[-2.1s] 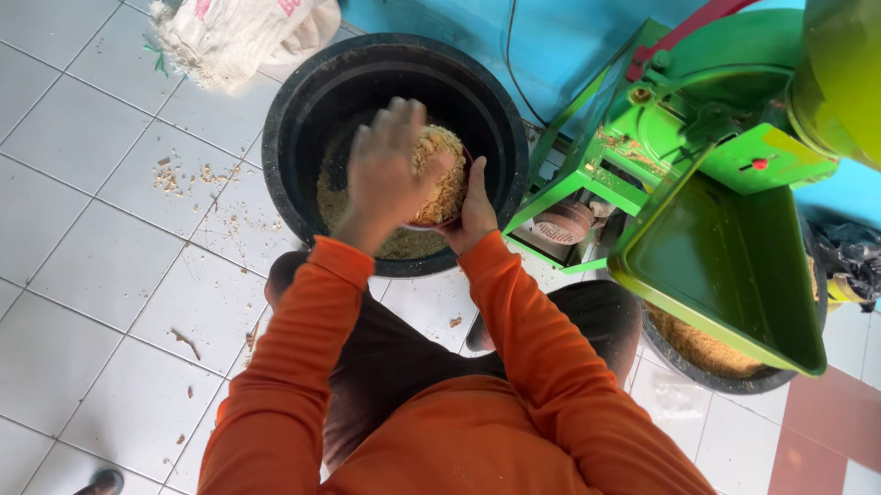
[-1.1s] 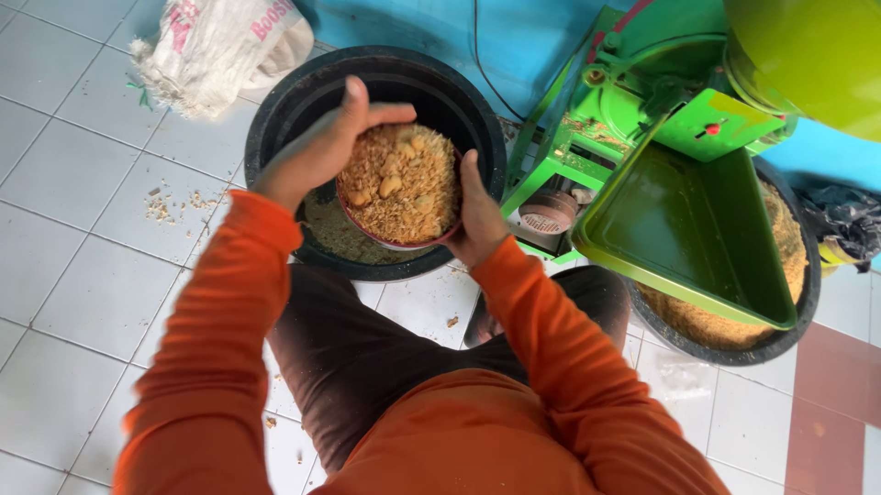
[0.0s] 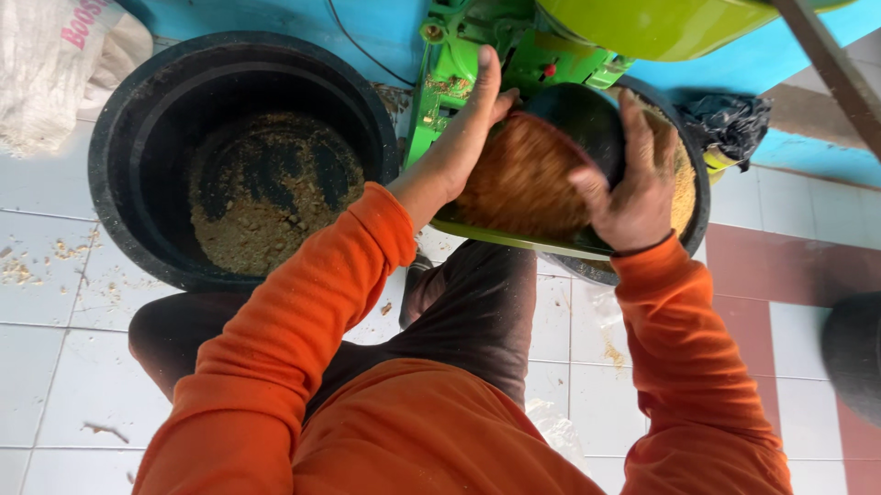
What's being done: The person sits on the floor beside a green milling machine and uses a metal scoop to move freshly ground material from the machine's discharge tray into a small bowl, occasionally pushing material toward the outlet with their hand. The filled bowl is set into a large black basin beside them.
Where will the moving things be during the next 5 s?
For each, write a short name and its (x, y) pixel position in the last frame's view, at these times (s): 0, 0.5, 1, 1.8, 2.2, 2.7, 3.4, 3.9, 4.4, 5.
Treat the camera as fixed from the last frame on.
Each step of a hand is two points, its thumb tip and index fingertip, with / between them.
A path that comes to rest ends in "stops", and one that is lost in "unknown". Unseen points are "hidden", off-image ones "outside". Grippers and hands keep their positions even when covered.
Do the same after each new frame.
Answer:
small black bowl with red interior: (567, 144) (577, 139) (616, 153) (683, 150) (699, 149) (623, 162) (655, 121) (660, 131) (672, 134) (667, 135)
left hand: (478, 61)/(513, 85) (464, 90)/(521, 86) (504, 137)/(501, 102) (582, 159)/(584, 158) (592, 155)/(592, 148) (517, 162)/(510, 153) (564, 204)/(554, 210) (552, 178)/(556, 185) (558, 182)/(563, 183) (541, 186)/(548, 187)
right hand: (566, 176)/(628, 99) (567, 227)/(642, 125) (617, 252)/(717, 155) (701, 223)/(776, 158) (725, 218)/(793, 152) (624, 252)/(680, 149) (682, 172)/(739, 100) (699, 175)/(741, 112) (708, 182)/(744, 115) (702, 184)/(738, 118)

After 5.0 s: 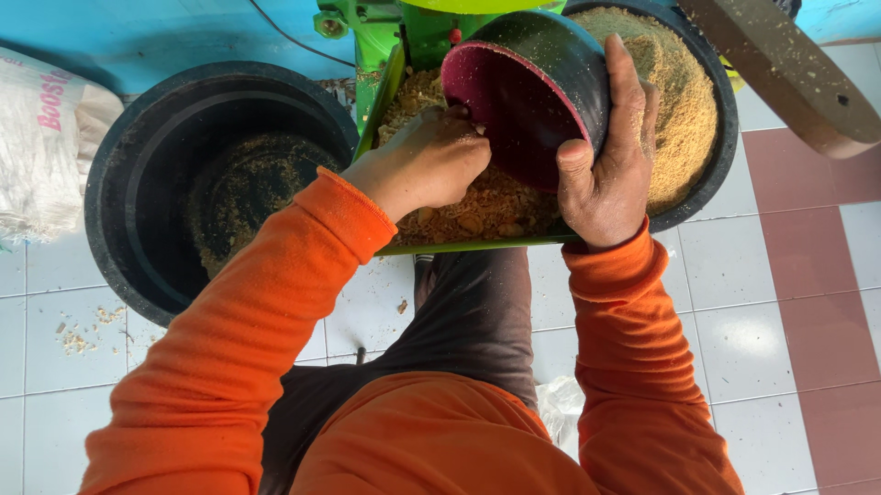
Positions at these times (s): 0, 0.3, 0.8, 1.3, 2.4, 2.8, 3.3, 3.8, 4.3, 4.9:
small black bowl with red interior: (526, 99) (529, 101) (531, 102) (425, 165) (478, 145) (502, 120) (434, 148) (461, 119) (159, 217) (145, 235)
left hand: (452, 168)/(461, 166) (450, 170)/(451, 170) (418, 174)/(405, 174) (326, 319)/(318, 313) (419, 239)/(409, 181) (406, 271)/(383, 223) (374, 291)/(361, 216) (250, 259)/(252, 243) (39, 257)/(42, 259) (19, 280)/(45, 289)
right hand: (563, 156)/(617, 53) (568, 153)/(621, 56) (559, 177)/(630, 64) (454, 249)/(457, 141) (515, 231)/(569, 116) (523, 202)/(587, 90) (474, 231)/(501, 117) (501, 240)/(621, 94) (179, 223)/(171, 168) (147, 237)/(116, 223)

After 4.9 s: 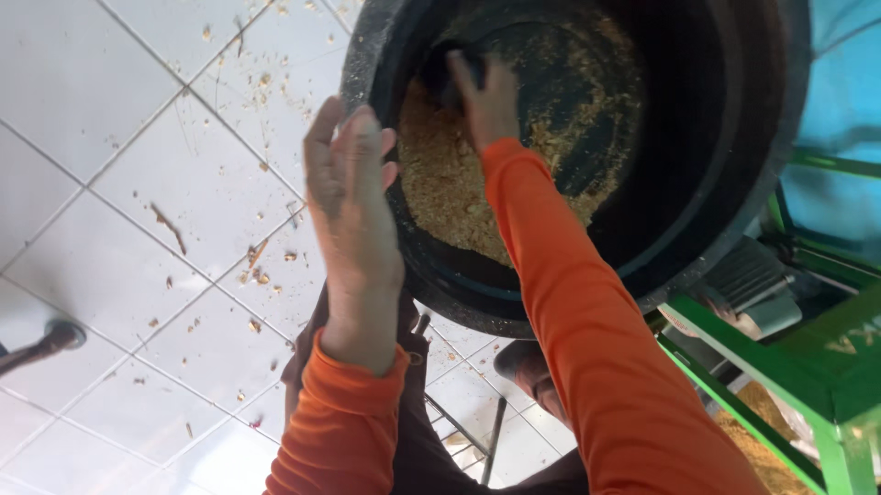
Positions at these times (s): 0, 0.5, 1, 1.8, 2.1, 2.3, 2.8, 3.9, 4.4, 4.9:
small black bowl with red interior: (449, 74) (486, 213) (517, 226) (613, 315) outside outside outside outside outside (547, 299)
left hand: (361, 125)/(335, 100) (392, 122)/(361, 89) (424, 110)/(398, 66) outside/(722, 346) unknown
right hand: (444, 73)/(445, 20) (501, 224)/(473, 184) (539, 202)/(540, 177) (759, 469)/(679, 358) outside outside outside outside outside (647, 410)/(641, 331)

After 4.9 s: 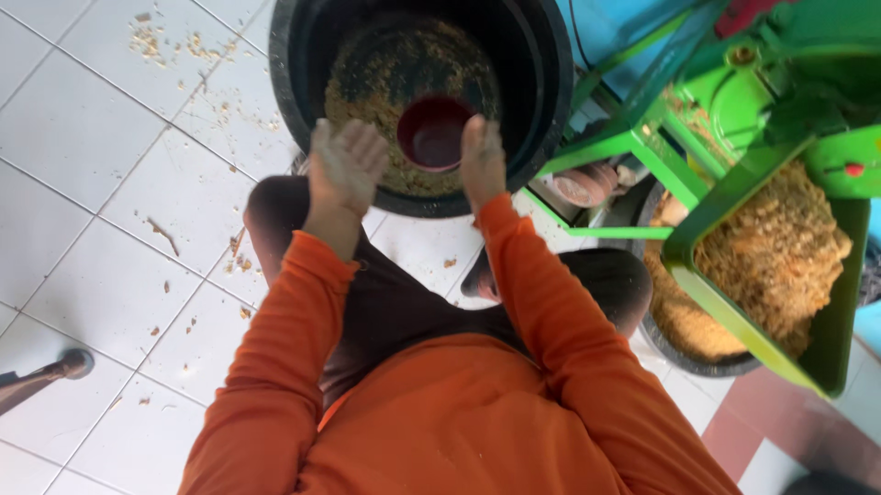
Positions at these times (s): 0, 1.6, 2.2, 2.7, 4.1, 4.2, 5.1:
small black bowl with red interior: (436, 133) (415, 141) stops
left hand: (317, 104)/(361, 107) (172, 196)/(142, 181) (493, 292)/(514, 272) (531, 245)/(554, 225) (352, 233)/(346, 204) (376, 226)/(374, 197) (447, 239)/(435, 251)
right hand: (474, 97)/(481, 99) (654, 360)/(646, 340) (720, 317)/(740, 303) (617, 454)/(598, 457) outside/(697, 448) (710, 477)/(697, 440) (835, 153)/(833, 158)

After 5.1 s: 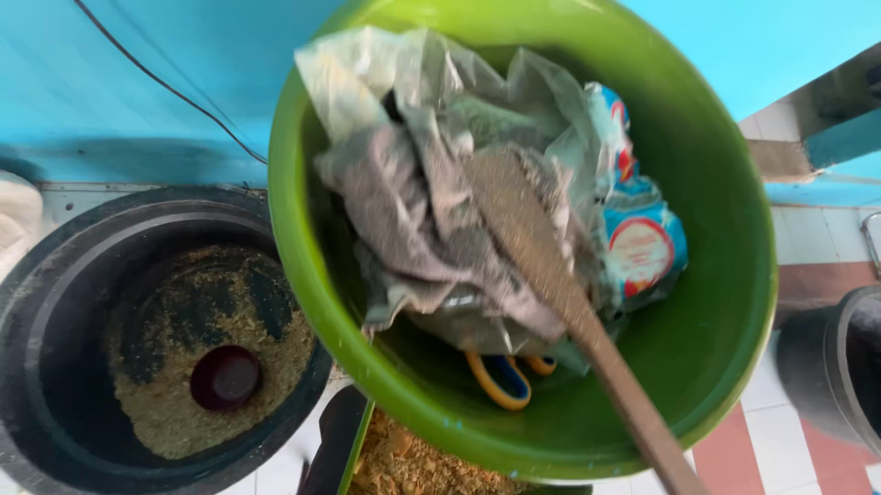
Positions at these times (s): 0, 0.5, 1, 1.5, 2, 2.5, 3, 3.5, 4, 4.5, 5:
long wooden spatula: (585, 330) (585, 330) (680, 364) (625, 370) (586, 374) (528, 361) (527, 377) (524, 373) (503, 365) (556, 412) (516, 374)
left hand: (289, 467)/(293, 478) (262, 460)/(260, 458) (442, 430)/(442, 383) (443, 449)/(444, 410) (446, 353)/(444, 326) (436, 415)/(437, 373) (419, 396)/(423, 364) (417, 397)/(423, 366) (418, 407)/(426, 379) (425, 407)/(430, 381) (431, 391)/(420, 377)
right hand: (495, 209)/(507, 201) (521, 423)/(541, 403) outside/(783, 494) outside (631, 441)/(708, 468) (573, 421)/(618, 442) (569, 444)/(626, 481) (584, 430)/(633, 459) (549, 439)/(587, 462) (610, 478)/outside (558, 449)/(598, 479)

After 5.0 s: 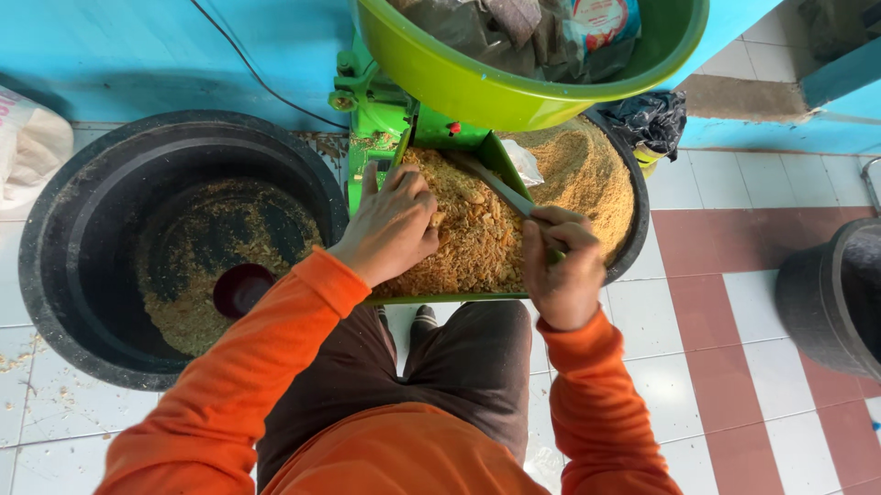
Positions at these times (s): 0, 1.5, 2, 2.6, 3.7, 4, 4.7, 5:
long wooden spatula: (507, 193) (559, 231) (515, 196) (546, 227) (509, 208) (506, 195) (565, 218) (511, 217)
left hand: (432, 229)/(422, 216) (432, 174)/(436, 174) (414, 222)/(417, 217) (455, 147)/(450, 150) (414, 239)/(413, 217) stops
right hand: (542, 227)/(575, 232) (643, 273)/(688, 288) (563, 224)/(597, 226) (598, 256)/(641, 267) (551, 240)/(583, 246) (539, 228)/(569, 232) (620, 242)/(660, 253) (543, 244)/(570, 254)

